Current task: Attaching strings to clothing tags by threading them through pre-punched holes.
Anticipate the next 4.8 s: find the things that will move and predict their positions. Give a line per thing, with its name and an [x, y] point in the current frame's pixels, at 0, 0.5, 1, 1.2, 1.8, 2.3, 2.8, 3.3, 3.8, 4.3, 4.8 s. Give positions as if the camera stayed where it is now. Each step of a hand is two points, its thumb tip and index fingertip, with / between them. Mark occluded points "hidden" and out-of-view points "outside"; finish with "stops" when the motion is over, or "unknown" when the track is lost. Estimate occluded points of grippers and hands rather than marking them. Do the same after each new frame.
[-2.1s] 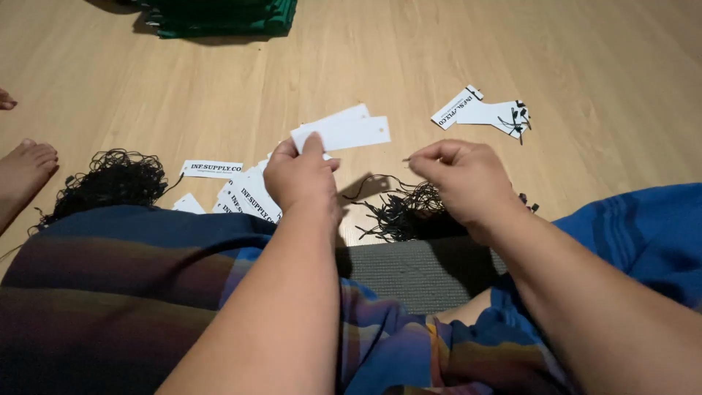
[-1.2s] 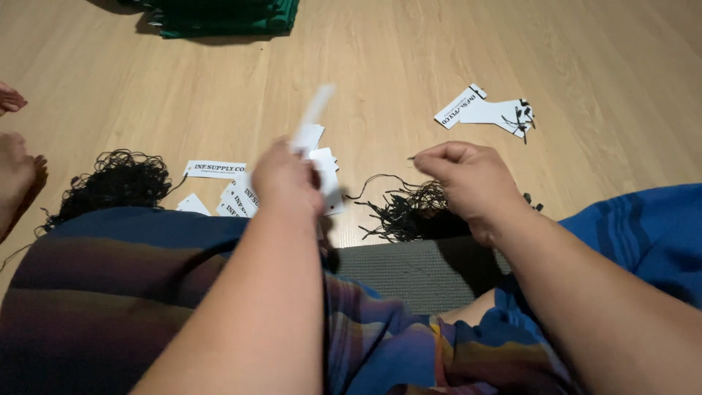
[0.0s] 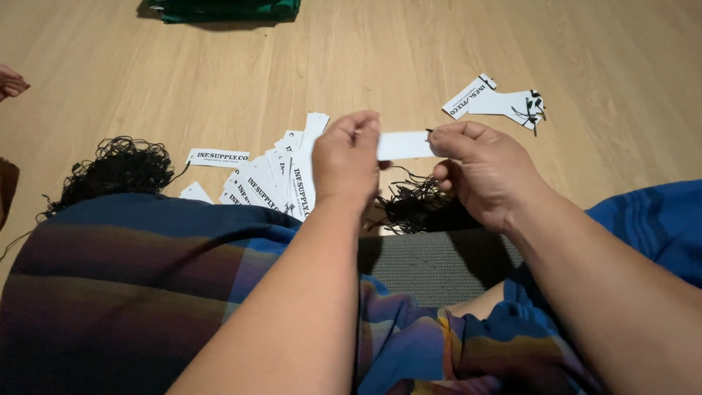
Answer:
white printed clothing tag: [397, 145] [408, 151] [413, 173] [419, 165] [416, 162] [416, 160] [421, 166] [419, 167] [390, 161] [398, 147] [407, 202]
black tag string: [429, 136] [419, 158] [425, 149] [427, 155] [432, 154] [429, 155] [430, 174] [441, 156] [424, 147] [414, 143] [414, 197]
left hand: [372, 125]/[379, 118] [403, 163]/[405, 149] [422, 170]/[422, 149] [411, 181]/[423, 157] [408, 181]/[427, 156] [403, 179]/[418, 148] [416, 186]/[432, 158] [412, 170]/[413, 153] [379, 160]/[383, 138] [387, 164]/[393, 145] [378, 204]/[396, 204]
right hand: [427, 139]/[436, 135] [429, 159]/[428, 157] [433, 151]/[435, 156] [432, 156]/[436, 162] [439, 159]/[442, 168] [433, 161]/[436, 167] [427, 167]/[425, 168] [450, 139]/[456, 145] [484, 113]/[508, 125] [421, 160]/[424, 154] [424, 197]/[426, 195]

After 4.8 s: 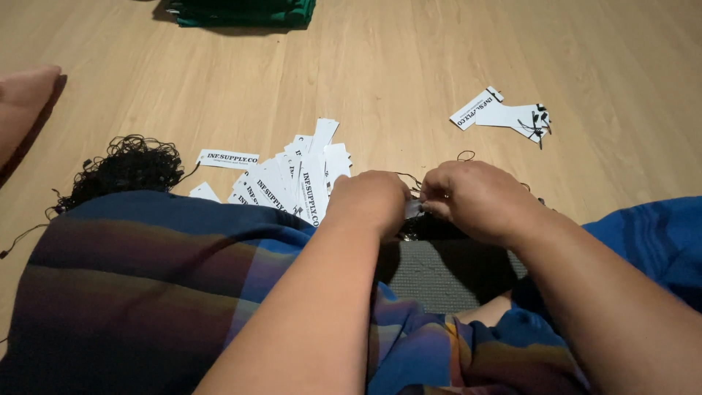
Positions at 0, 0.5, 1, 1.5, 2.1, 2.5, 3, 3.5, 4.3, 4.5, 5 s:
white printed clothing tag: [412, 208] [416, 215] [439, 205] [411, 171] [429, 159] [430, 157] [438, 176] [428, 196] [413, 171] [427, 166] [432, 171]
black tag string: [420, 204] [419, 201] [458, 196] [423, 160] [429, 157] [433, 153] [441, 149] [434, 158] [418, 164] [426, 167] [432, 171]
left hand: [384, 209]/[402, 210] [383, 199]/[396, 202] [447, 212]/[443, 205] [417, 165]/[409, 160] [423, 166]/[429, 166] [427, 164]/[430, 157] [436, 172]/[424, 146] [426, 164]/[428, 164] [416, 168]/[415, 161] [432, 177]/[438, 168] [430, 178]/[436, 169]
right hand: [430, 204]/[432, 203] [425, 206]/[428, 202] [448, 175]/[450, 184] [428, 183]/[430, 183] [430, 174]/[430, 175] [432, 148]/[438, 162] [446, 153]/[447, 159] [440, 157]/[442, 160] [433, 171]/[432, 176] [435, 172]/[436, 178] [437, 184]/[439, 189]

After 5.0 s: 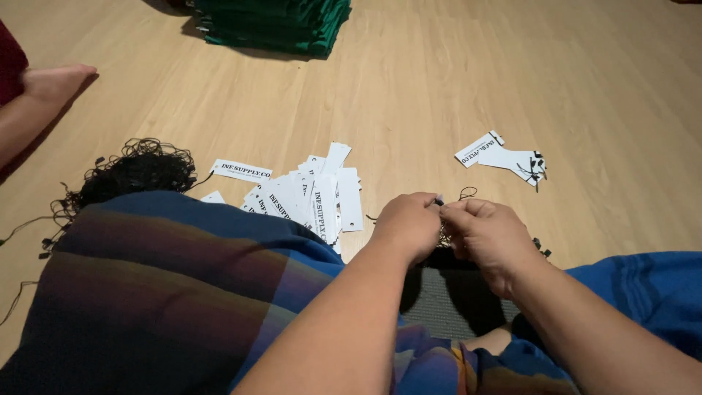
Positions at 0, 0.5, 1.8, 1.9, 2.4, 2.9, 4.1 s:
white printed clothing tag: [438, 202] [449, 202] [431, 227] [439, 221] [496, 178] stops
black tag string: [439, 202] hidden [431, 195] [442, 191] [523, 185] stops
left hand: [435, 208]/[439, 200] [445, 220]/[436, 196] [430, 208]/[425, 197] [414, 206]/[403, 196] [416, 230]/[410, 221] [431, 239]/[430, 233] [396, 233]/[383, 219]
right hand: [441, 214]/[442, 219] [439, 205]/[432, 213] [440, 202]/[443, 206] [446, 198]/[452, 202] [453, 218]/[456, 216] [433, 227]/[429, 227] [516, 153]/[525, 160]

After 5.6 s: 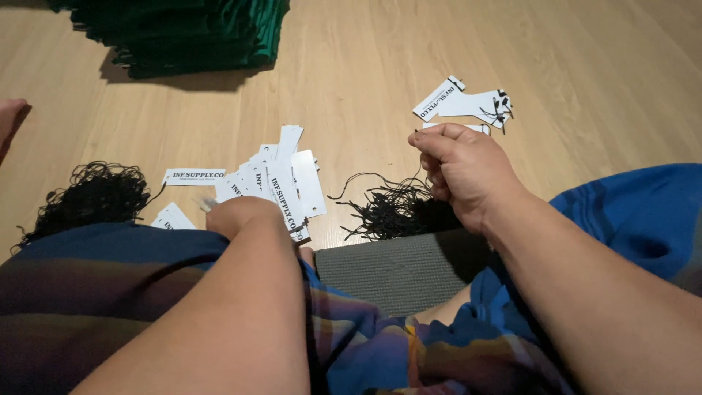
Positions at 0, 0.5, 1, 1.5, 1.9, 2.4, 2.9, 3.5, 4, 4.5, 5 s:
white printed clothing tag: [211, 204] [275, 147] [380, 145] [388, 148] [390, 163] [360, 180] [380, 169] [383, 181] [386, 186] [384, 173] [387, 166]
black tag string: [416, 133] [402, 138] [391, 134] [397, 139] [400, 152] [392, 151] [388, 157] [382, 153] [388, 153] [384, 161] [389, 159]
left hand: [251, 221]/[253, 228] [275, 164]/[256, 145] [368, 155]/[370, 142] [375, 162]/[386, 149] [382, 170]/[390, 162] [350, 182]/[367, 162] [370, 176]/[378, 170] [397, 190]/[375, 171] [390, 177]/[392, 172] [377, 181]/[387, 168] [382, 174]/[386, 157]
right hand: [414, 138]/[417, 140] [402, 143]/[402, 143] [401, 142]/[397, 144] [408, 145]/[404, 148] [394, 155]/[398, 151] [463, 103]/[483, 112] [388, 163]/[393, 174] [390, 148]/[401, 164] [389, 158]/[399, 163] [393, 172]/[400, 177] [393, 164]/[399, 171]

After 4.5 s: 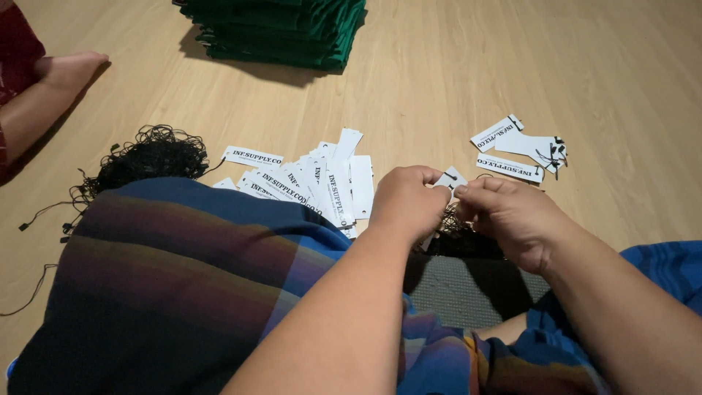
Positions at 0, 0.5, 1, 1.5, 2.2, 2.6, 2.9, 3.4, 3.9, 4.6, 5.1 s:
white printed clothing tag: [448, 189] [451, 183] [440, 190] [441, 193] [440, 194] [439, 195] [438, 197] [435, 193] [433, 191] [427, 203] [429, 202]
black tag string: [451, 178] [454, 177] [446, 182] [447, 187] [445, 188] [445, 190] [443, 191] [440, 190] [438, 186] [431, 192] [433, 195]
left hand: [443, 195]/[452, 185] [447, 189]/[450, 174] [443, 200]/[428, 179] [438, 204]/[429, 183] [433, 208]/[430, 182] [434, 211]/[434, 183] [433, 212]/[431, 183] [430, 212]/[428, 183] [432, 205]/[423, 181] [435, 211]/[414, 189] [433, 214]/[419, 189]
right hand: [455, 189]/[461, 196] [456, 182]/[461, 190] [448, 193]/[450, 197] [450, 202]/[452, 201] [448, 206]/[450, 205] [446, 206]/[449, 206] [445, 208]/[448, 208] [439, 206]/[441, 206] [439, 203]/[440, 204] [441, 206]/[439, 206] [440, 212]/[439, 211]

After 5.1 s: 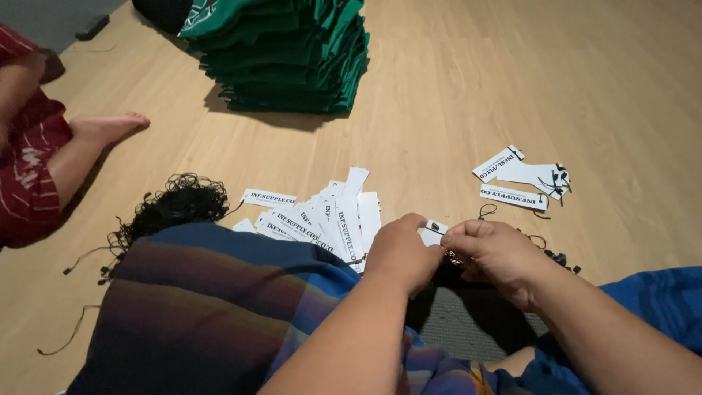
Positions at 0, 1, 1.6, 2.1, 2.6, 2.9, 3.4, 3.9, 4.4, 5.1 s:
left hand: [436, 247]/[422, 224] [428, 249]/[425, 222] [422, 245]/[421, 218] [421, 243]/[418, 217] stops

